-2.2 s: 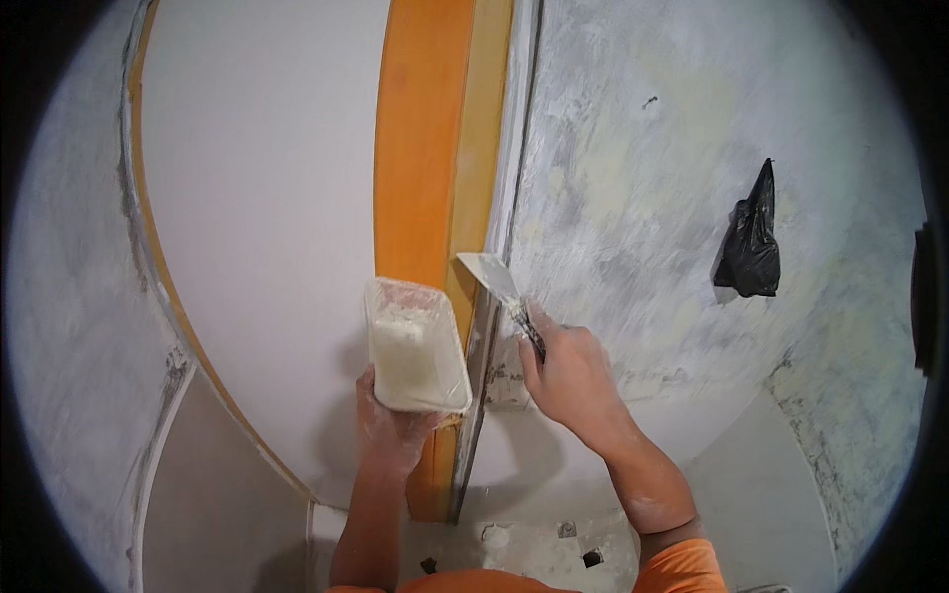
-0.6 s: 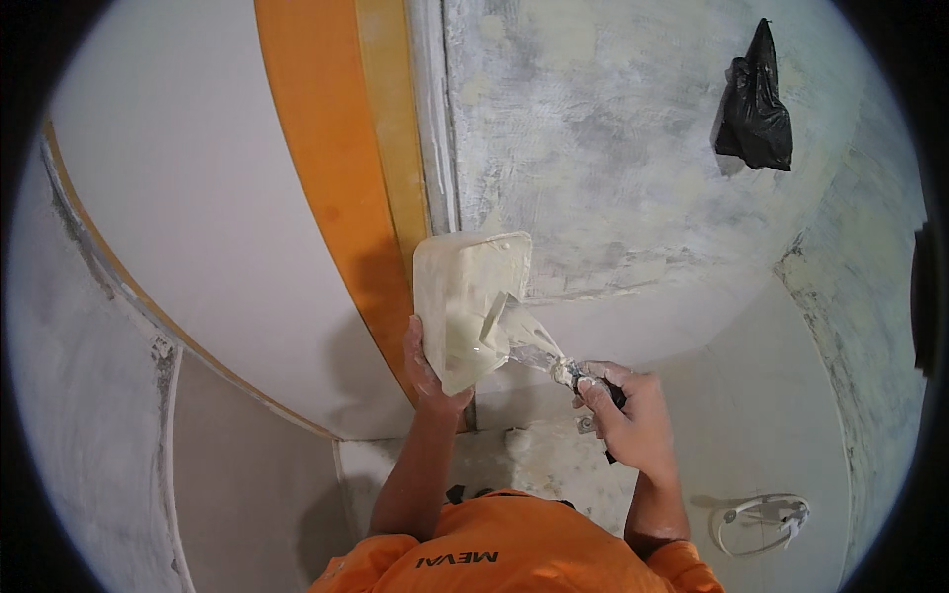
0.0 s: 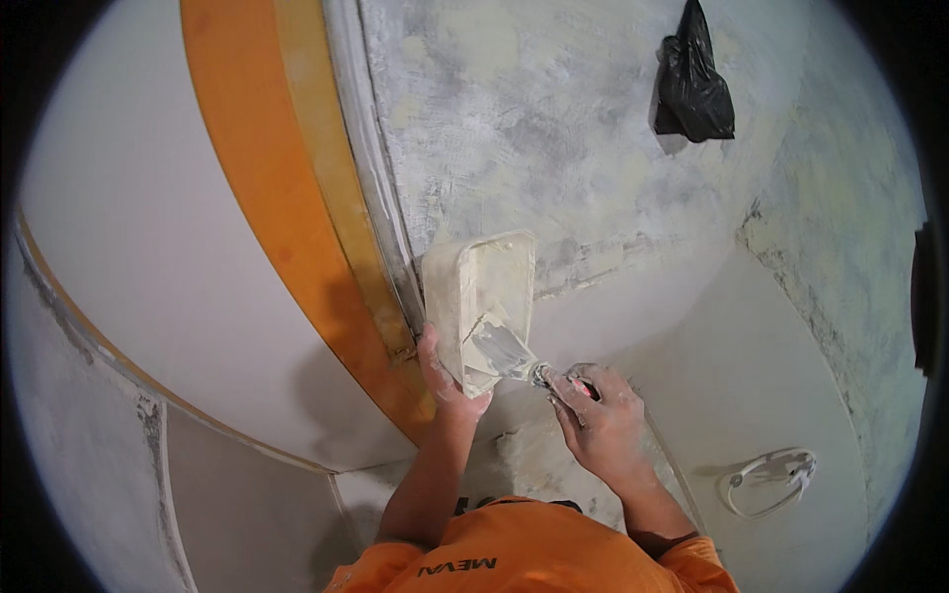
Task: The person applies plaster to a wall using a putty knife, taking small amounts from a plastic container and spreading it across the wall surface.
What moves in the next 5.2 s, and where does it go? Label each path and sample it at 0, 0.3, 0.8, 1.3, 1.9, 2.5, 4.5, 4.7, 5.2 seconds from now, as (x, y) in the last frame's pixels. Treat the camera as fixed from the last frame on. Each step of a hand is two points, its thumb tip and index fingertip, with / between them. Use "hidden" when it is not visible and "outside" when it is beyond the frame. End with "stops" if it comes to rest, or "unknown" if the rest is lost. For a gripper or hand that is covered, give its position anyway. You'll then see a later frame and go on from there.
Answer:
translucent plastic plaster container: (477, 308) (483, 307) (495, 299) (520, 266) (466, 119) (391, 86) (275, 143) (268, 151) (296, 142)
putty knife with black and red handle: (531, 369) (533, 383) (561, 342) (607, 290) outside outside hidden outside outside
left hand: (419, 328)/(456, 298) (430, 321)/(465, 292) (440, 320)/(472, 293) (458, 282)/(506, 266) (360, 142)/(459, 125) (304, 124)/(383, 88) (283, 215)/(285, 152) (252, 220)/(277, 150) (228, 204)/(295, 133)
right hand: (565, 400)/(556, 372) (560, 418)/(555, 387) (585, 369)/(577, 360) (626, 312)/(610, 336) outside outside outside outside outside

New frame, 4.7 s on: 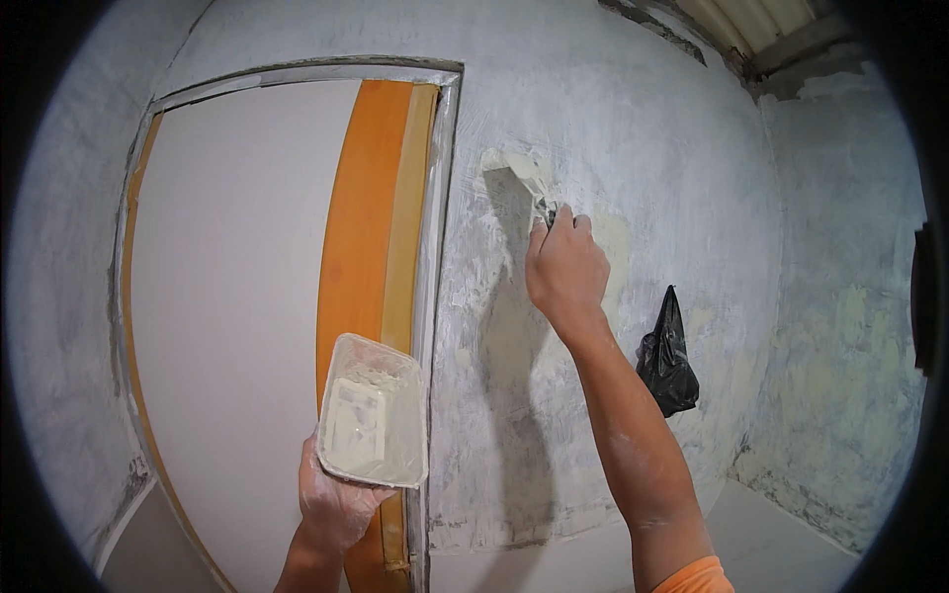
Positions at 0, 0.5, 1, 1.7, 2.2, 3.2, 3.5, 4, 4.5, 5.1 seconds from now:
translucent plastic plaster container: (372, 412) (381, 405) (383, 420) (381, 430) (387, 496) (384, 558) (392, 577) (411, 575) (390, 581) (383, 581)
putty knife with black and red handle: (541, 200) (547, 200) (489, 322) (508, 241) (514, 486) (496, 530) (488, 575) (499, 582) (475, 582) outside
left hand: (361, 447)/(372, 408) (332, 421)/(381, 397) (338, 445)/(374, 432) (336, 449)/(371, 425) (411, 550)/(364, 503) (364, 580)/(361, 557) outside/(360, 575) outside/(394, 578) (361, 592)/(374, 581) (345, 591)/(363, 582)
right hand: (550, 238)/(564, 228) (544, 238)/(565, 198) (470, 368)/(497, 330) (522, 278)/(528, 252) (526, 525)/(534, 490) (493, 556)/(508, 530) outside/(497, 573) outside/(512, 581) outside/(484, 583) outside

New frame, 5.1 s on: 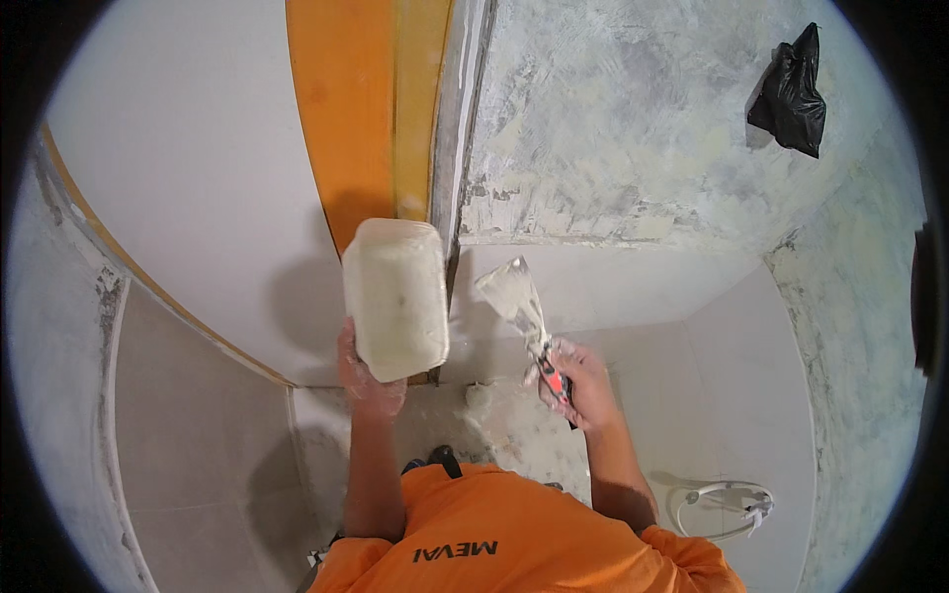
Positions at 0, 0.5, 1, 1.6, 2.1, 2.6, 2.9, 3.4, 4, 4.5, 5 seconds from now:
translucent plastic plaster container: (396, 298) (477, 319) (461, 298) (471, 290) (495, 304) (497, 317) (501, 306) (534, 301) (530, 305) stops
putty knife with black and red handle: (534, 334) (529, 375) (576, 362) (568, 369) (596, 365) (594, 358) (572, 374) (575, 357) (566, 365) stops
left hand: (347, 325)/(369, 304) (412, 319)/(452, 298) (403, 308)/(439, 285) (424, 312)/(440, 283) (442, 307)/(474, 288) (443, 309)/(478, 300) (450, 300)/(479, 293) (486, 295)/(513, 286) (484, 303)/(512, 293) (484, 304)/(511, 296) (489, 308)/(514, 301)
right hand: (549, 351)/(538, 355) (553, 380)/(539, 391) (591, 371)/(577, 381) (577, 384)/(575, 369) (603, 389)/(603, 377) (604, 381)/(604, 368) (589, 397)/(588, 385) (585, 387)/(588, 371) (579, 383)/(577, 373) (580, 377)/(580, 396) (577, 384)/(576, 388)

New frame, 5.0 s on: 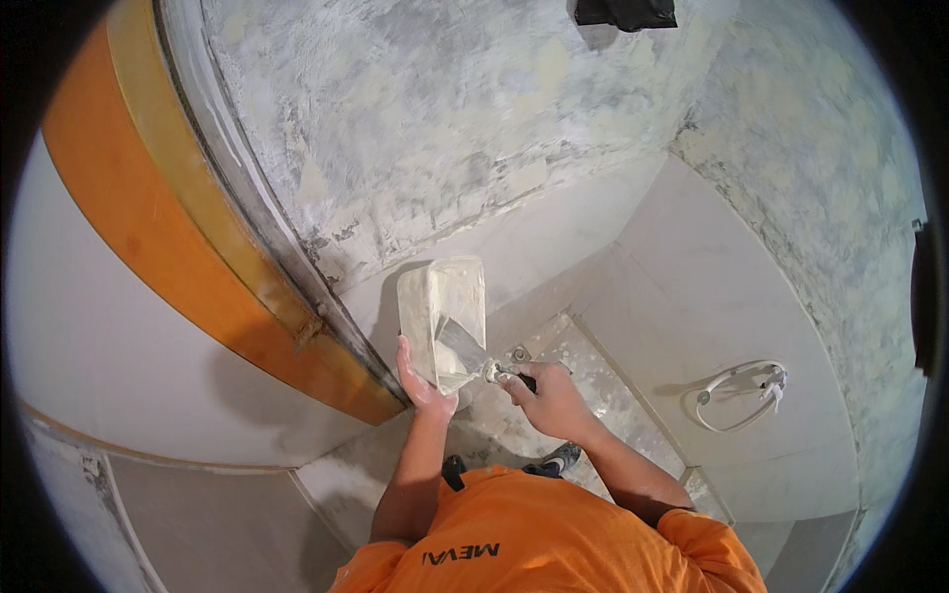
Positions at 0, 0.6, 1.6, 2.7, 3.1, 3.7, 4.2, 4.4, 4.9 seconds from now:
translucent plastic plaster container: (442, 320) (456, 323) (492, 350) (607, 306) (681, 235) (709, 114) (676, 78) (687, 78) (709, 83)
putty knife with black and red handle: (491, 368) (491, 385) (597, 322) (667, 327) (741, 259) (746, 83) outside (706, 17) (754, 19)
left hand: (397, 338)/(422, 317) (411, 340)/(438, 319) (465, 364)/(487, 348) (565, 306)/(585, 298) (657, 239)/(660, 236) (692, 103)/(697, 115) (649, 68)/(657, 78) (672, 78)/(655, 70) (683, 74)/(692, 77)
right hand: (513, 376)/(516, 377) (506, 396)/(511, 413) (614, 353)/(613, 338) (685, 342)/(675, 354) (760, 274)/(737, 270) (757, 106)/(751, 96) outside (699, 29)/(714, 20) (754, 32)/(758, 35)

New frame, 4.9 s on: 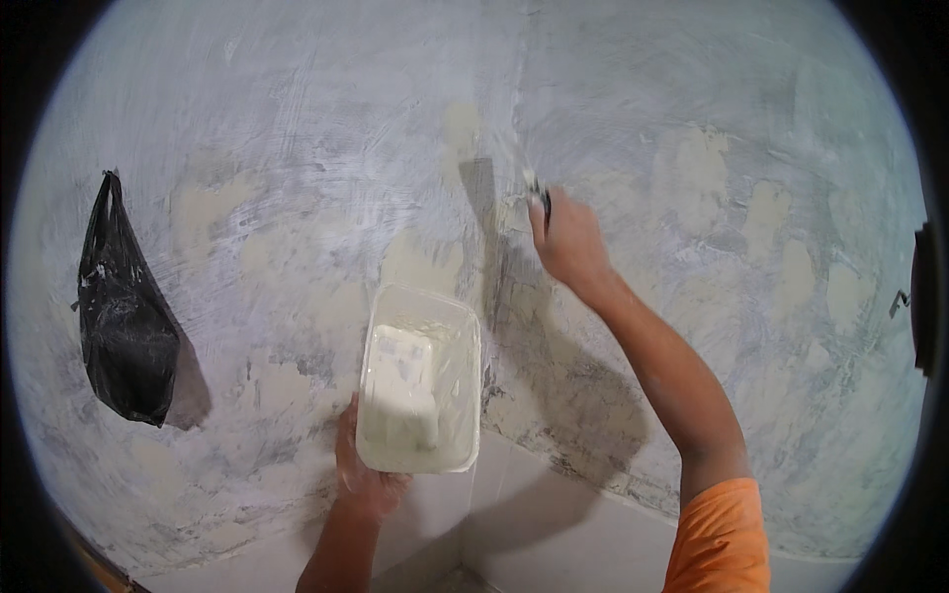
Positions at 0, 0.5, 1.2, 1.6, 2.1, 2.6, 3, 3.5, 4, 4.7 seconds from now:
translucent plastic plaster container: (420, 381) (357, 387) (375, 383) (376, 397) (424, 415) (444, 415) (440, 419) (432, 417) (430, 416) (411, 445)
putty knife with black and red handle: (532, 184) (489, 264) (520, 193) (511, 292) (544, 223) (558, 174) (565, 208) (552, 220) (546, 197) (541, 260)
left hand: (347, 400)/(388, 384) (326, 420)/(342, 401) (325, 428)/(344, 399) (329, 427)/(354, 402) (416, 462)/(393, 430) (453, 464)/(410, 422) (387, 437)/(410, 419) (383, 432)/(413, 419) (386, 437)/(408, 420) (372, 461)/(394, 446)
right hand: (534, 209)/(549, 207) (496, 304)/(501, 278) (534, 226)/(542, 210) (526, 324)/(534, 304) (546, 244)/(559, 242) (561, 180)/(582, 193) (574, 208)/(597, 219) (560, 220)/(581, 225) (553, 202)/(571, 216) (554, 280)/(562, 270)

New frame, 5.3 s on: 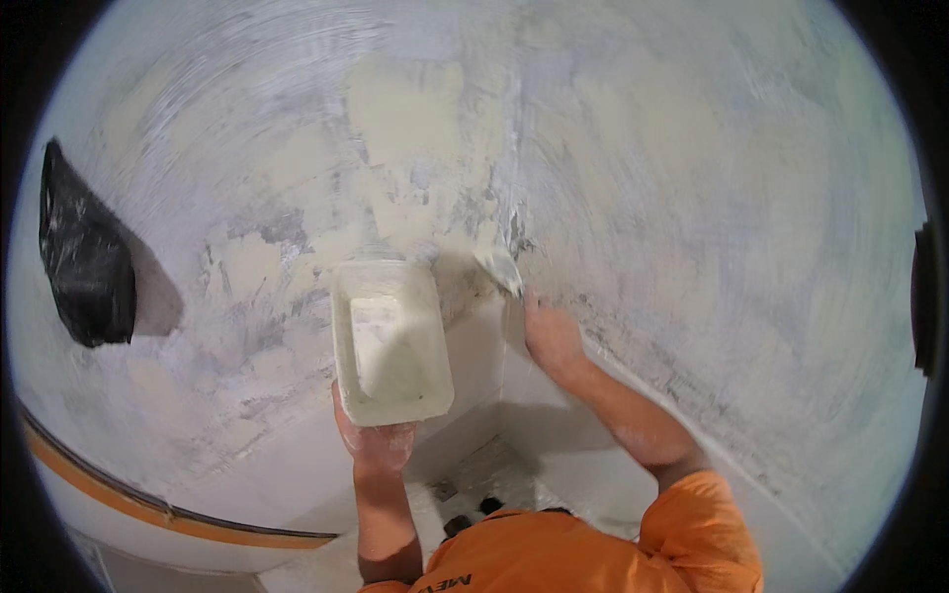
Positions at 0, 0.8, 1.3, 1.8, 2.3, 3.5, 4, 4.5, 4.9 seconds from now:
translucent plastic plaster container: (390, 342) (324, 440) (265, 538) (289, 527) (294, 500) (272, 480) (272, 503) (272, 506) (285, 490)
putty knife with black and red handle: (519, 292) (420, 430) (374, 513) (318, 495) (336, 507) (296, 498) (343, 527) (355, 530) (340, 518)
left hand: (346, 382)/(363, 350) (295, 478)/(312, 447) (252, 585)/(244, 545) (262, 554)/(263, 531) (264, 535)/(275, 507) (250, 522)/(259, 487) (254, 541)/(252, 503) (253, 543)/(249, 502) (271, 528)/(272, 491)
right hand: (537, 324)/(534, 295) (437, 435)/(421, 444) (408, 509)/(378, 492) (356, 484)/(324, 481) (368, 509)/(339, 502) (322, 509)/(307, 489) (364, 528)/(355, 515) (383, 533)/(366, 519) (363, 519)/(347, 502)

